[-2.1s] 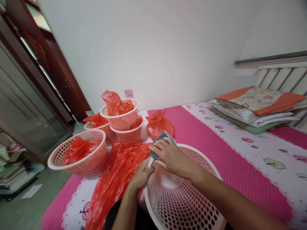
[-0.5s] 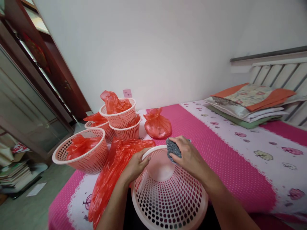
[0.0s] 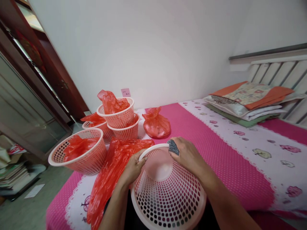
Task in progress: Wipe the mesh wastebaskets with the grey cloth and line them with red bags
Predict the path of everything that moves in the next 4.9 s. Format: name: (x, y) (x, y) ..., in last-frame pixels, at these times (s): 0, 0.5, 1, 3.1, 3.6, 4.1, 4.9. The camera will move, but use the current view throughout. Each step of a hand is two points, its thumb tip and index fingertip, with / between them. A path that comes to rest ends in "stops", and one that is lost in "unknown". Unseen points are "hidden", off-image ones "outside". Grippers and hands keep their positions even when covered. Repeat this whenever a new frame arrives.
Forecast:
pink mesh wastebasket: (167, 184) (163, 180) (170, 175) (165, 155) (164, 167) (163, 166) (169, 168)
grey cloth: (174, 148) (185, 156) (196, 157) (198, 154) (184, 173) (184, 176) (207, 199)
left hand: (150, 157)/(154, 150) (144, 154)/(145, 149) (144, 160)/(143, 155) (144, 162)/(141, 156) (149, 167)/(151, 169) (171, 162)/(169, 163) (175, 170)/(169, 176)
right hand: (173, 149)/(170, 142) (181, 155)/(184, 144) (191, 154)/(194, 143) (193, 156)/(202, 142) (183, 178)/(187, 163) (182, 181)/(185, 166) (209, 187)/(203, 180)

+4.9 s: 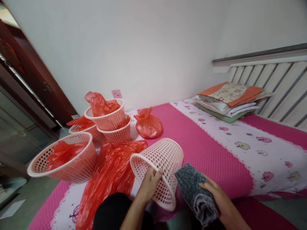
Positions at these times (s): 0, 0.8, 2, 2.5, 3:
pink mesh wastebasket: (159, 167) (156, 164) (158, 161) stops
grey cloth: (196, 193) (184, 189) (172, 193) (169, 182) (173, 185)
left hand: (165, 168)/(161, 175) (139, 153)/(144, 155) (156, 172)/(157, 171) (146, 171)/(149, 169) (164, 178)/(161, 178)
right hand: (197, 181)/(192, 175) (187, 176)/(182, 177) (185, 192)/(170, 181) (182, 177)/(173, 172) (188, 178)/(178, 173)

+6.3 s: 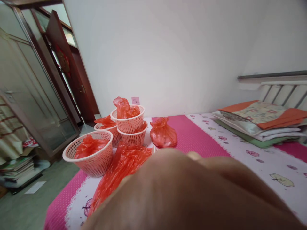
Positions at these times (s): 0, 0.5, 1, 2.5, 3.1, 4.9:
pink mesh wastebasket: (182, 170) (182, 170) (182, 170) (171, 172) (173, 169) (175, 174)
grey cloth: hidden hidden (231, 198) (190, 161) (169, 166) (166, 165)

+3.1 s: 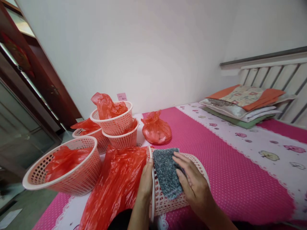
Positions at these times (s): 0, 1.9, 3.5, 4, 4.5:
pink mesh wastebasket: (177, 181) (178, 186) (176, 189) (180, 191) (180, 191)
grey cloth: (169, 171) (164, 168) (183, 156) (192, 157) (201, 164)
left hand: (152, 156)/(161, 155) (151, 163)/(154, 157) (154, 164)/(156, 156) (154, 163)/(154, 153) (152, 164)/(154, 155)
right hand: (180, 171)/(173, 158) (166, 188)/(154, 165) (182, 164)/(177, 152) (190, 165)/(187, 152) (201, 173)/(199, 157)

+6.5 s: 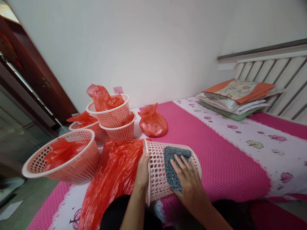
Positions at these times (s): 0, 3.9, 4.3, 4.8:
grey cloth: (176, 166) (242, 113) (234, 126) (215, 130)
left hand: (149, 151)/(152, 144) (115, 214)/(117, 203) (115, 215)/(118, 204) (137, 164)/(140, 159)
right hand: (173, 180)/(172, 160) (247, 114)/(243, 105) (240, 124)/(238, 119) (219, 130)/(214, 122)

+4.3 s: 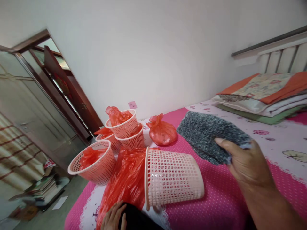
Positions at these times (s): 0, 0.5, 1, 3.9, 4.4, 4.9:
pink mesh wastebasket: (173, 178) (173, 178) (177, 163) hidden hidden (177, 170)
grey cloth: (211, 137) (201, 140) (207, 133) (164, 173) (165, 173) (165, 170)
left hand: (124, 213)/(127, 204) (137, 169)/(143, 165) (155, 172)/(157, 168) unknown
right hand: (213, 135)/(218, 129) (203, 140)/(201, 132) (212, 129)/(213, 126) (168, 190)/(156, 172) (167, 189)/(156, 172) (173, 187)/(159, 171)

